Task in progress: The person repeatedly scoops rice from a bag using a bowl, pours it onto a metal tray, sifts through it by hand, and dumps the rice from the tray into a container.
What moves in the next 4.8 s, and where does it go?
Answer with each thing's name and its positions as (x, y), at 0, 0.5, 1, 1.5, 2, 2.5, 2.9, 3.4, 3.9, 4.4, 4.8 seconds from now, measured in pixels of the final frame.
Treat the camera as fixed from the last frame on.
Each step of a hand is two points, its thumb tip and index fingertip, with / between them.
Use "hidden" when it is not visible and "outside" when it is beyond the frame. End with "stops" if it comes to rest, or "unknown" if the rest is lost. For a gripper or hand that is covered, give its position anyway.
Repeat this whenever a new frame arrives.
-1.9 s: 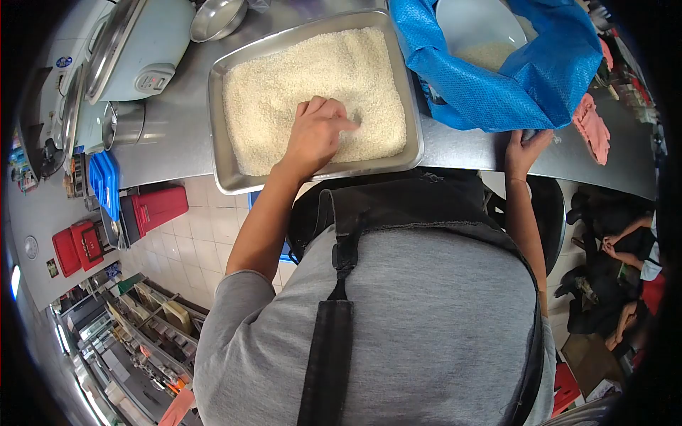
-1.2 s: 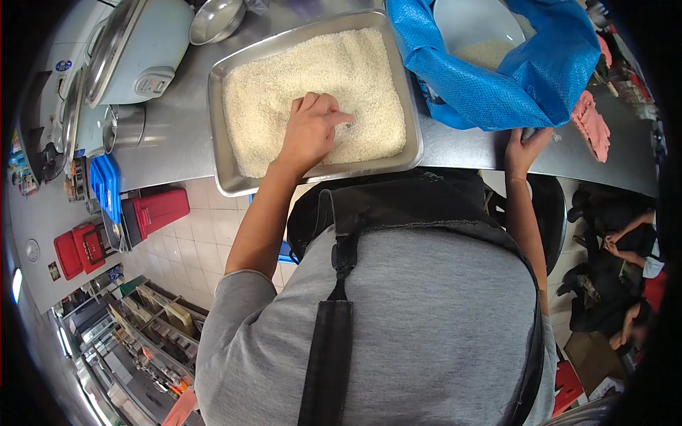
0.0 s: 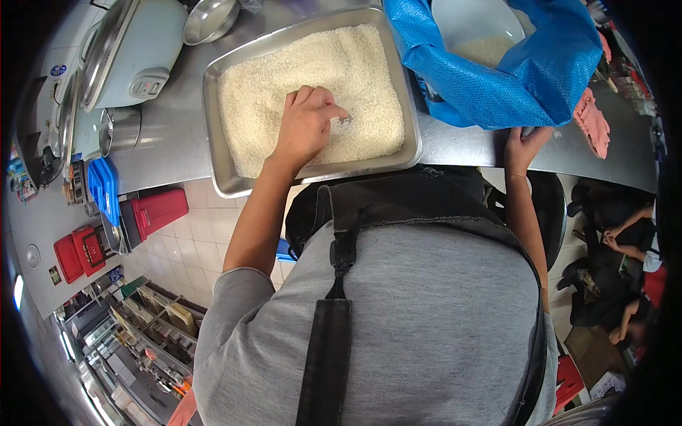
left hand: (323, 119)/(341, 116) (338, 116)/(346, 113) (337, 118)/(345, 116) (341, 118)/(346, 115) (341, 117)/(346, 113) (144, 131)/(149, 127) (491, 86)/(508, 29) (270, 100)/(280, 87) (247, 146)/(240, 127) (300, 127)/(289, 105) (278, 109)/(273, 92)

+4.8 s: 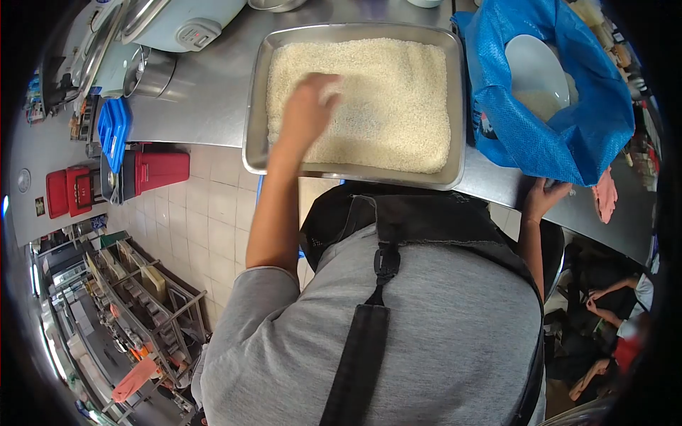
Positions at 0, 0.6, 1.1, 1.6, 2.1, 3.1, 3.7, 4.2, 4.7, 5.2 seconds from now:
rectangular metal tray: (357, 104) (357, 104) (357, 104) (357, 104) (357, 104) (357, 104) (357, 104) (357, 104) (357, 104) (343, 110)
left hand: (337, 99)/(337, 80) (401, 124)/(404, 104) (310, 61)/(300, 48) (419, 133)/(423, 111) (314, 139)/(323, 128) (377, 112)/(382, 101) (360, 119)/(365, 111) (405, 92)/(417, 74) (293, 105)/(294, 93) (247, 123)/(227, 110)

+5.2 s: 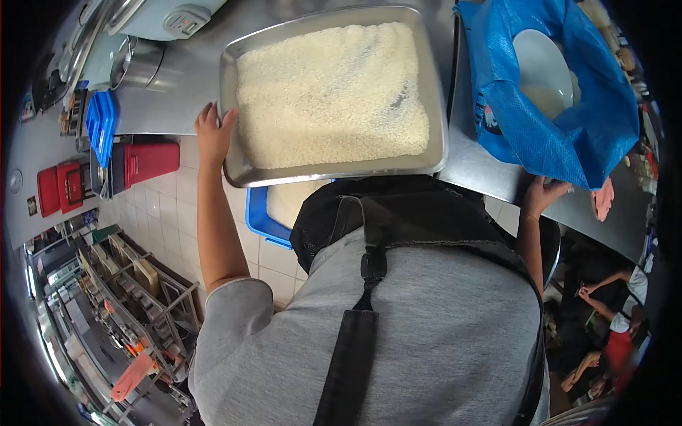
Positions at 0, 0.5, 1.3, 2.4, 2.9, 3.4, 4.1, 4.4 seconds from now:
rectangular metal tray: (332, 98) (255, 138) (229, 233) (246, 200) (234, 209) (163, 250) (308, 95) (317, 85)
left hand: (232, 113)/(212, 100) (204, 201)/(210, 196) (221, 286)/(224, 283) (212, 248)/(201, 228) (200, 257)/(188, 240) (115, 298)/(111, 290) (221, 123)/(222, 123) (232, 75)/(220, 58)
right hand: (543, 164)/(564, 164) (540, 162)/(563, 164) (535, 157)/(554, 158) (534, 157)/(560, 160) (537, 166)/(563, 161) (535, 163)/(562, 161) (539, 174)/(568, 167) (547, 178)/(575, 168)

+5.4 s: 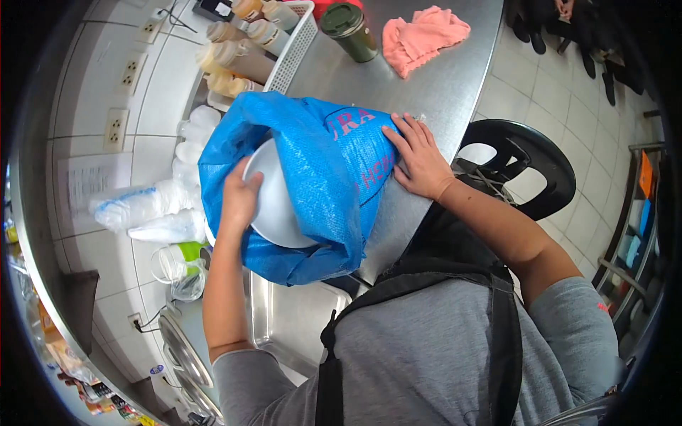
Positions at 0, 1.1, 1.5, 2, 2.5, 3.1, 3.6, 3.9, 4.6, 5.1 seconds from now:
large white bowl: (277, 197) (261, 188) (253, 206) (252, 211) (251, 321) (263, 361) (233, 352) (267, 216) (306, 170) (306, 170)
left hand: (257, 173)/(255, 155) (245, 178)/(258, 172) (213, 227)/(231, 213) (215, 240)/(230, 223) (231, 347)/(234, 334) (256, 384)/(244, 383) (235, 378)/(226, 380) (241, 278)/(230, 274) (272, 329)/(258, 326) (302, 288)/(284, 283)
right hand: (398, 165)/(386, 127) (393, 181)/(372, 137) (390, 180)/(369, 137) (390, 180)/(370, 137) (387, 178)/(367, 139) (383, 178)/(366, 142) (384, 178)/(366, 142) (383, 181)/(367, 143) (395, 171)/(390, 135) (396, 169)/(393, 141)

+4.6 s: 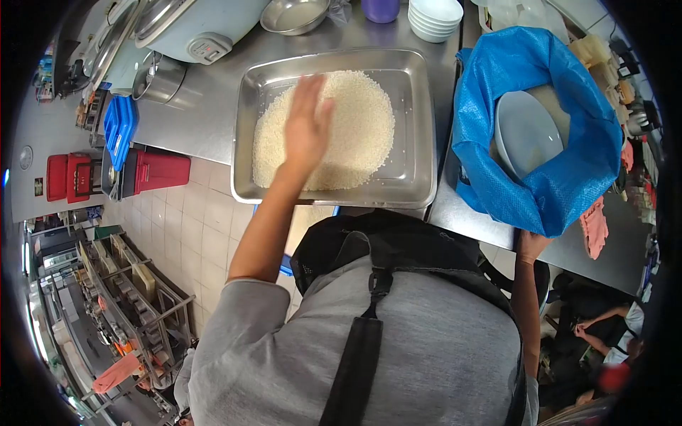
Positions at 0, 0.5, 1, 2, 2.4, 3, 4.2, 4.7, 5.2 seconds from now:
left hand: (340, 102)/(330, 77) (403, 130)/(397, 103) (336, 128)/(337, 108) (320, 123)/(317, 98) (340, 145)/(322, 121) (318, 177)/(319, 145) (339, 169)/(348, 154) (374, 131)/(383, 118) (333, 143)/(324, 125)

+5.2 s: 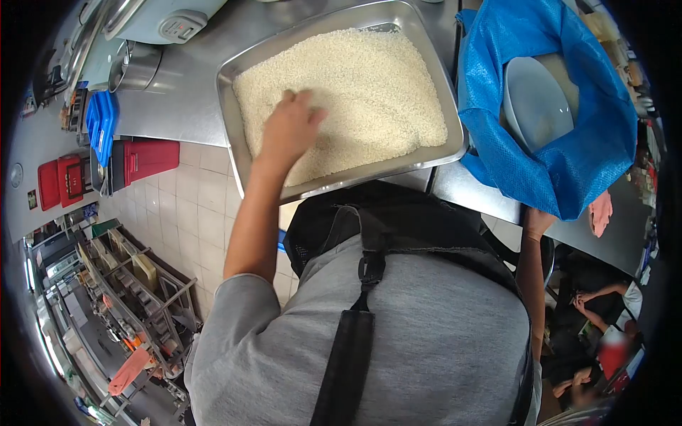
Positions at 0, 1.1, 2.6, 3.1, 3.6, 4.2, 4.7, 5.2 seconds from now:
left hand: (323, 112)/(312, 93) (332, 83)/(323, 60) (324, 43)/(308, 34) (356, 69)/(359, 52) (339, 86)/(333, 70) (295, 138)/(288, 102) (342, 129)/(335, 92) (269, 167)/(254, 131)

